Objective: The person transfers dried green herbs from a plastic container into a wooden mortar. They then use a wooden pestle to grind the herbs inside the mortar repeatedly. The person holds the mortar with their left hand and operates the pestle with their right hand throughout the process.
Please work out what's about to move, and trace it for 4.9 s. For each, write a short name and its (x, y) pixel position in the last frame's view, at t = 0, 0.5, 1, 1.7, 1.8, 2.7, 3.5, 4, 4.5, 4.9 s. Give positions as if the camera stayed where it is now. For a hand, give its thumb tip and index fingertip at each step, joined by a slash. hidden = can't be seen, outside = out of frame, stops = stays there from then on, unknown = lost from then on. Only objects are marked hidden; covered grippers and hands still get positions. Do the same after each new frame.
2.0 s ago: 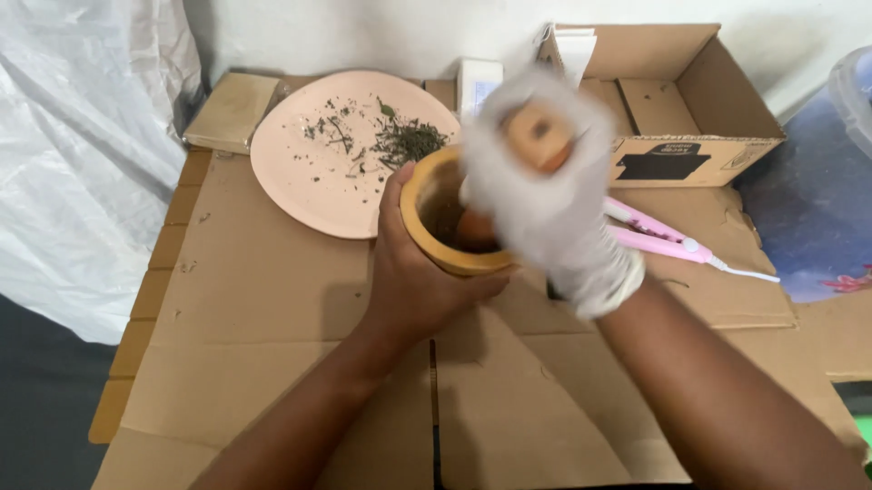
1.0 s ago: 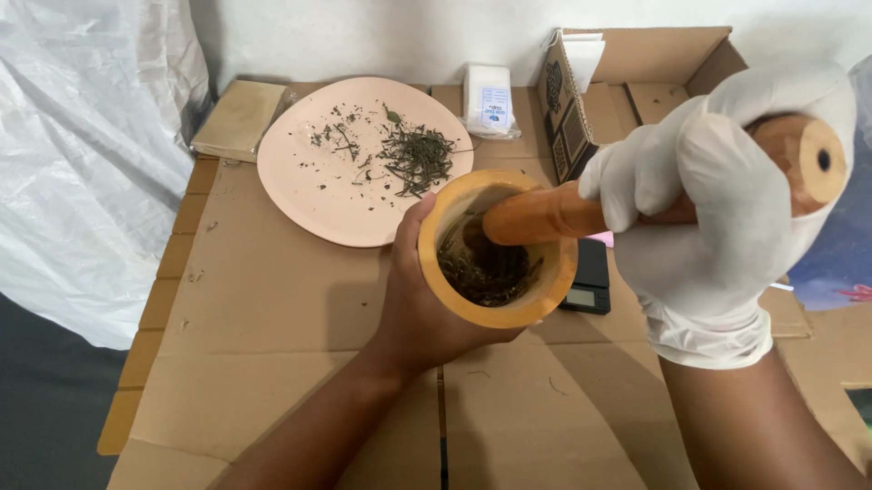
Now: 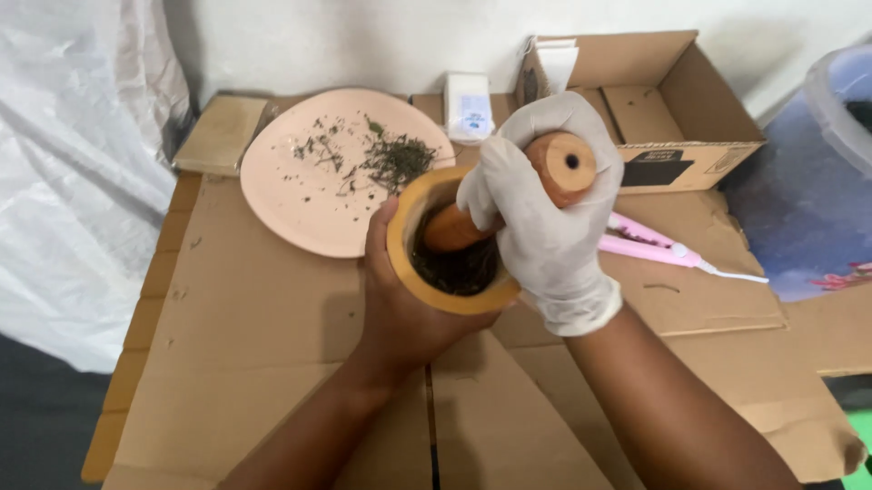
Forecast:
wooden mortar: (456, 242) (453, 226) (450, 229) (453, 241) (452, 234) (453, 225) (455, 229) (459, 226) (461, 226) (447, 232)
wooden pestle: (501, 201) (499, 206) (473, 186) (426, 197) (457, 193) (509, 192) (473, 180) (537, 196) (553, 185) (463, 187)
left hand: (507, 298)/(390, 202) (498, 290)/(390, 183) (499, 287)/(392, 186) (495, 289)/(403, 193) (499, 285)/(393, 183) (501, 283)/(391, 181) (499, 289)/(391, 186) (506, 286)/(396, 184) (502, 286)/(391, 184) (499, 280)/(389, 190)
right hand: (493, 134)/(504, 154) (479, 194)/(470, 195) (448, 188)/(464, 165) (363, 177)/(377, 165) (420, 146)/(425, 141) (497, 127)/(513, 132) (405, 122)/(428, 133) (533, 124)/(544, 136) (568, 125)/(575, 144) (418, 125)/(432, 139)

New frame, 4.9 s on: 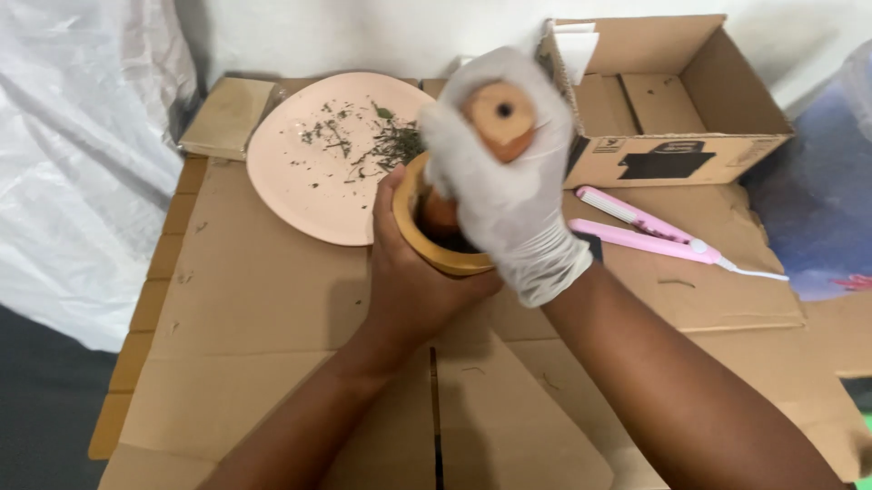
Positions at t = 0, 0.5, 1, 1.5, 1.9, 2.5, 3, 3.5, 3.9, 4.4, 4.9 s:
wooden pestle: (471, 169) (518, 153) (506, 182) (460, 173) (513, 169) (581, 161) (473, 147) (476, 172) (476, 146) (522, 174) (464, 165)
right hand: (425, 103)/(439, 118) (491, 86)/(497, 81) (463, 114)/(482, 130) (411, 105)/(426, 122) (495, 101)/(509, 104) (609, 45)/(610, 112) (453, 71)/(428, 56) (405, 139)/(425, 156) (418, 108)/(431, 125) (474, 132)/(496, 147) (401, 132)/(425, 147)

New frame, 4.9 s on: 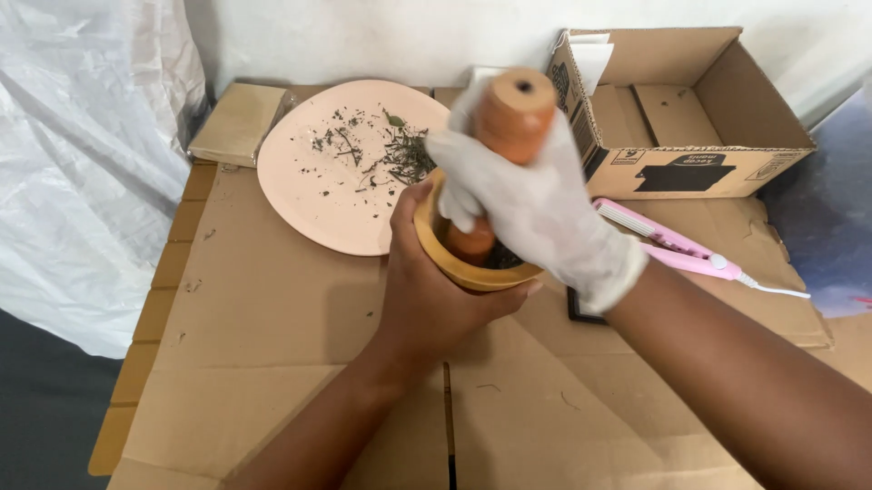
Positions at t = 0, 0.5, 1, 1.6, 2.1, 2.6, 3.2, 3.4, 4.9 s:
wooden pestle: (493, 174) (470, 157) (544, 160) (548, 162) (537, 189) (565, 205) (569, 155) (506, 161) (531, 160)
right hand: (429, 139)/(452, 155) (416, 114)/(445, 136) (496, 108)/(522, 148) (500, 105)/(518, 137) (470, 160)/(496, 165) (510, 136)/(535, 159) (553, 75)/(564, 105) (466, 90)/(485, 89) (480, 99)/(505, 114)

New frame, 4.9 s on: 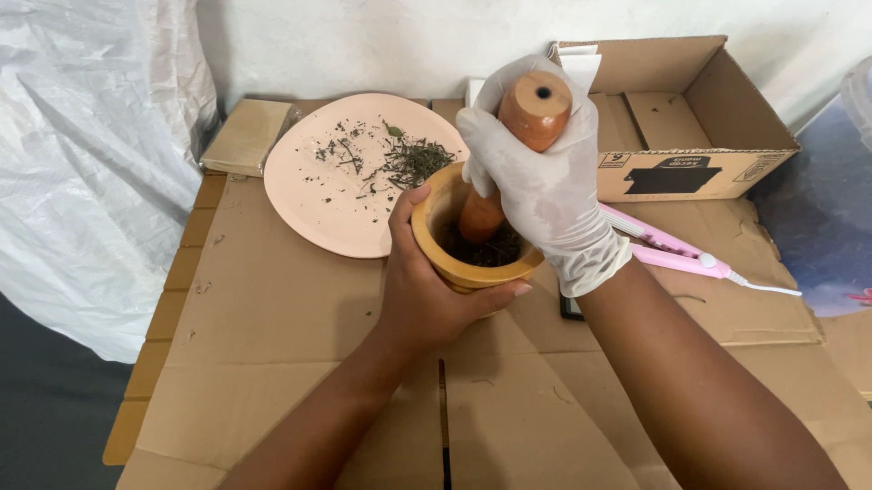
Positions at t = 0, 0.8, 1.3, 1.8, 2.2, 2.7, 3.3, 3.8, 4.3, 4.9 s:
wooden pestle: (507, 163) (502, 178) (574, 160) (486, 195) (583, 152) (529, 162) (506, 184) (475, 207) (476, 198) (537, 151)
left hand: (521, 290)/(425, 188) (519, 291)/(425, 191) (518, 289)/(421, 192) (512, 292)/(425, 193) (519, 292)/(421, 190) (520, 290)/(424, 192) (520, 290)/(422, 190) (514, 291)/(428, 208) (518, 294)/(416, 189) (521, 290)/(420, 188)
right hand: (459, 110)/(482, 123) (450, 135)/(466, 139) (531, 95)/(552, 110) (428, 154)/(447, 157) (537, 76)/(565, 98) (487, 99)/(502, 119) (449, 146)/(469, 154) (402, 202)/(422, 204) (418, 168)/(434, 175) (506, 75)/(520, 96)

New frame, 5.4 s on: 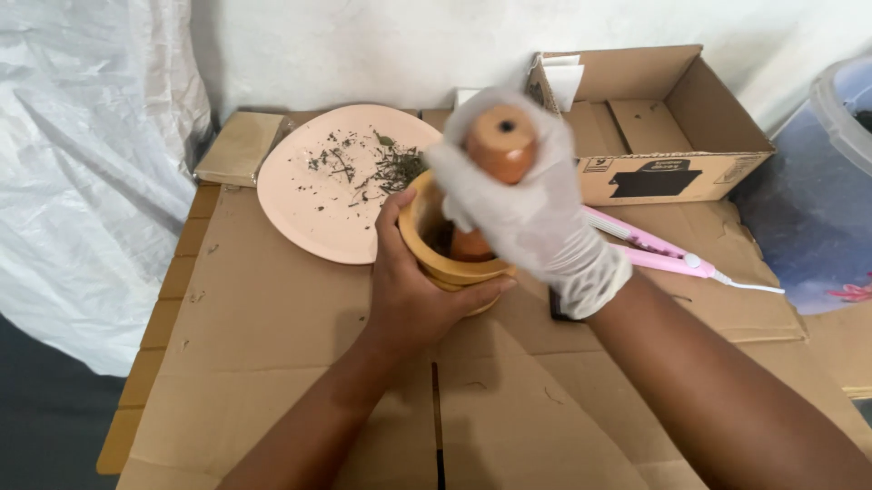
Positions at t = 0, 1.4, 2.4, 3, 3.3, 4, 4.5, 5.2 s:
wooden pestle: (486, 188) (443, 184) (473, 177) (474, 169) (487, 189) (476, 183) (464, 186) (464, 170)
left hand: (505, 284)/(413, 193) (498, 286)/(401, 177) (503, 288)/(398, 186) (504, 288)/(402, 185) (504, 288)/(402, 184) (505, 287)/(400, 187) (505, 285)/(399, 192) (506, 288)/(398, 185)
right hand: (426, 148)/(440, 157) (383, 165)/(404, 165) (425, 148)/(437, 141) (434, 95)/(448, 135) (420, 149)/(450, 166) (418, 147)/(444, 153) (397, 147)/(433, 166) (406, 114)/(428, 133)

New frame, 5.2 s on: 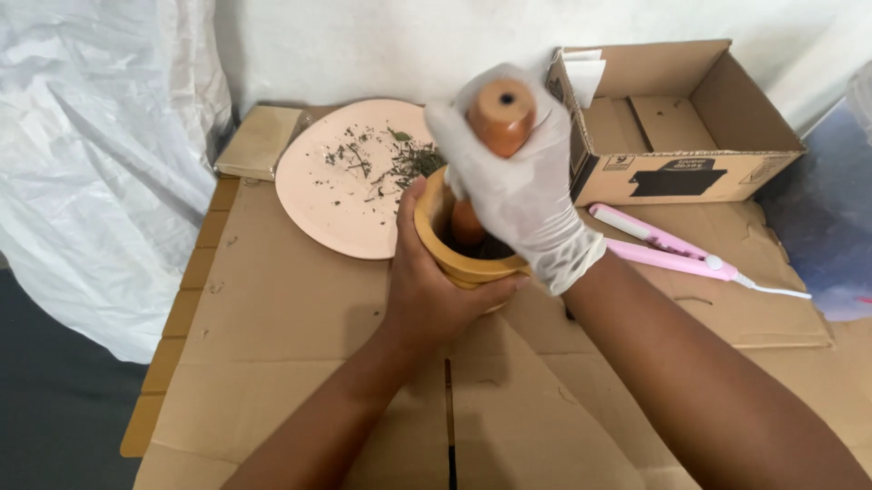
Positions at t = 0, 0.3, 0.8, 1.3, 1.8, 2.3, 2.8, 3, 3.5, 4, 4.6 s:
wooden pestle: (485, 166) (502, 183) (468, 178) (519, 154) (535, 177) (482, 201) (483, 170) (536, 163) (543, 155) (500, 146) (482, 209)
left hand: (522, 286)/(417, 180) (520, 287)/(417, 182) (515, 287)/(419, 182) (520, 284)/(417, 179) (518, 285)/(418, 176) (509, 286)/(418, 175) (521, 282)/(428, 176) (520, 284)/(419, 180) (521, 282)/(420, 181) (521, 285)/(421, 181) (524, 287)/(453, 203)
right hand: (428, 109)/(449, 128) (434, 137)/(464, 165) (408, 131)/(436, 147) (481, 92)/(489, 109) (503, 117)/(514, 141) (427, 161)/(446, 174) (438, 117)/(454, 128) (505, 95)/(514, 104) (529, 84)/(538, 119) (457, 89)/(481, 92) (426, 199)/(439, 200)

